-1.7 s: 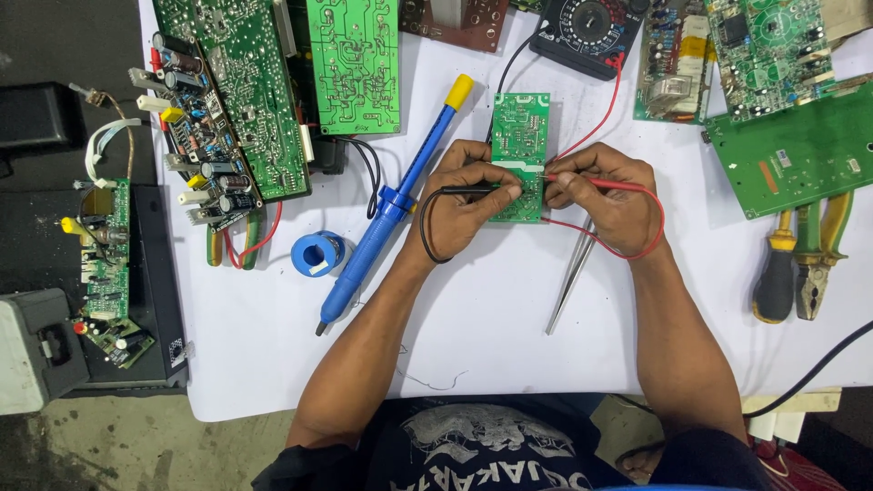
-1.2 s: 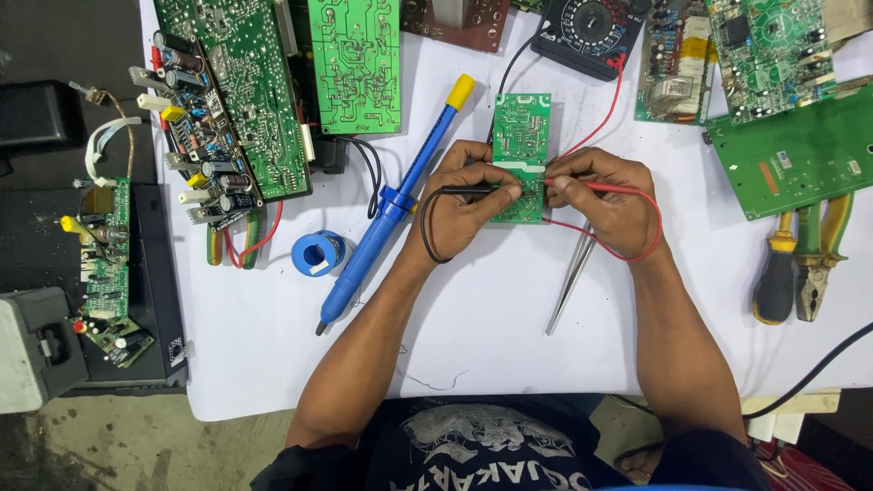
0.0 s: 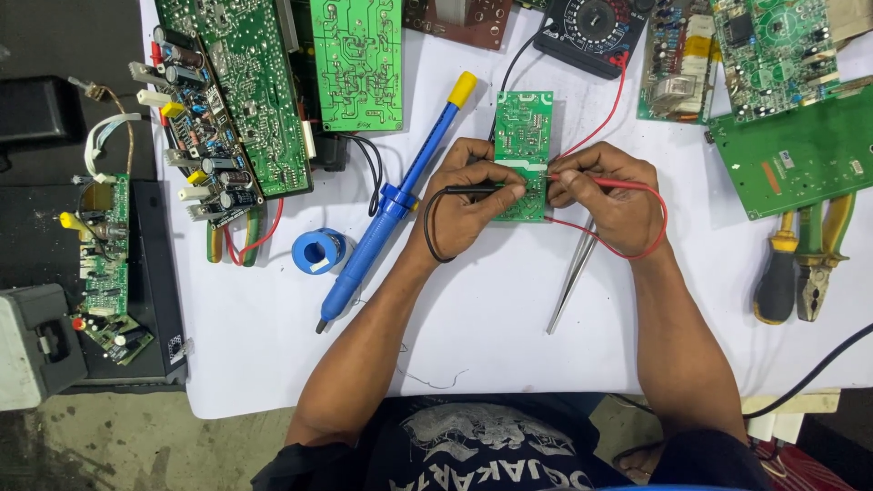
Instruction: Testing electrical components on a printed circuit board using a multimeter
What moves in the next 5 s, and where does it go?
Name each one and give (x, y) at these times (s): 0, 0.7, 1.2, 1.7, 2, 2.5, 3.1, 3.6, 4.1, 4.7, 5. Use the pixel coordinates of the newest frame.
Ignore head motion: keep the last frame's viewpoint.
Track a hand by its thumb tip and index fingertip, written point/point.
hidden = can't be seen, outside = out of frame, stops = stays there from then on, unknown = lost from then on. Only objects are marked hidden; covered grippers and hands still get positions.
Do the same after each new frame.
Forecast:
black multimeter probe: (477, 190) (469, 185) (471, 188) (472, 186) (469, 184) (461, 178) (466, 185) (476, 188) (480, 192) (480, 190) (473, 187)
left hand: (520, 188)/(519, 181) (515, 183)/(513, 178) (515, 184)/(514, 179) (516, 181)/(515, 176) (515, 182)/(513, 175) (507, 169)/(508, 168) (512, 182)/(511, 173) (519, 187)/(517, 180) stops

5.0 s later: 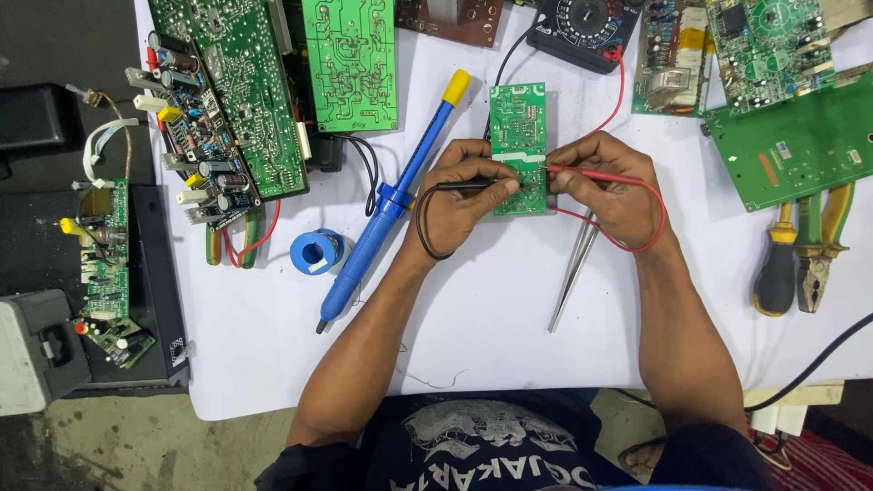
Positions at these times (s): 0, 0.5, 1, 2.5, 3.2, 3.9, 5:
left hand: (515, 183)/(513, 174) (515, 180)/(514, 171) (504, 179)/(502, 178) (503, 168)/(501, 168) (512, 188)/(511, 182) (513, 185)/(514, 180) (523, 189)/(522, 179)

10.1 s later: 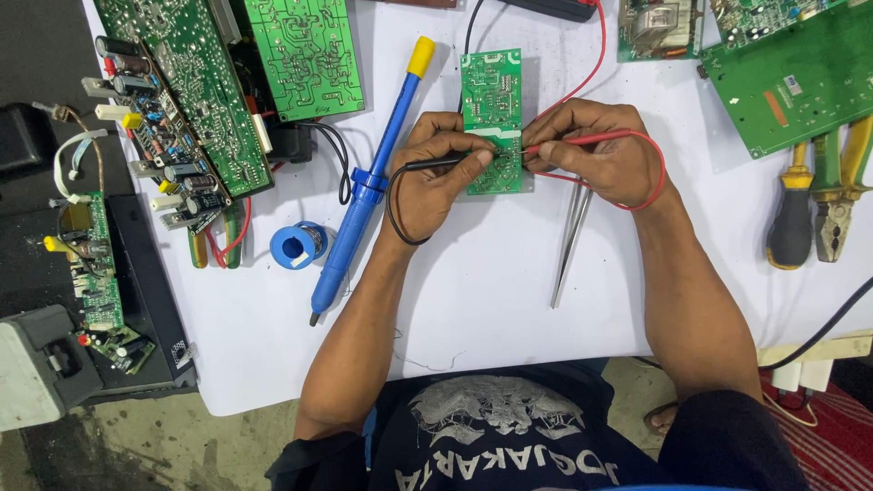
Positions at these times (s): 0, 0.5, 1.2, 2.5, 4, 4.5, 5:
left hand: (488, 151)/(489, 145) (488, 155)/(489, 148) (488, 155)/(490, 148) (488, 158)/(488, 152) (492, 173)/(491, 163) (489, 165)/(488, 156) (482, 161)/(484, 154)

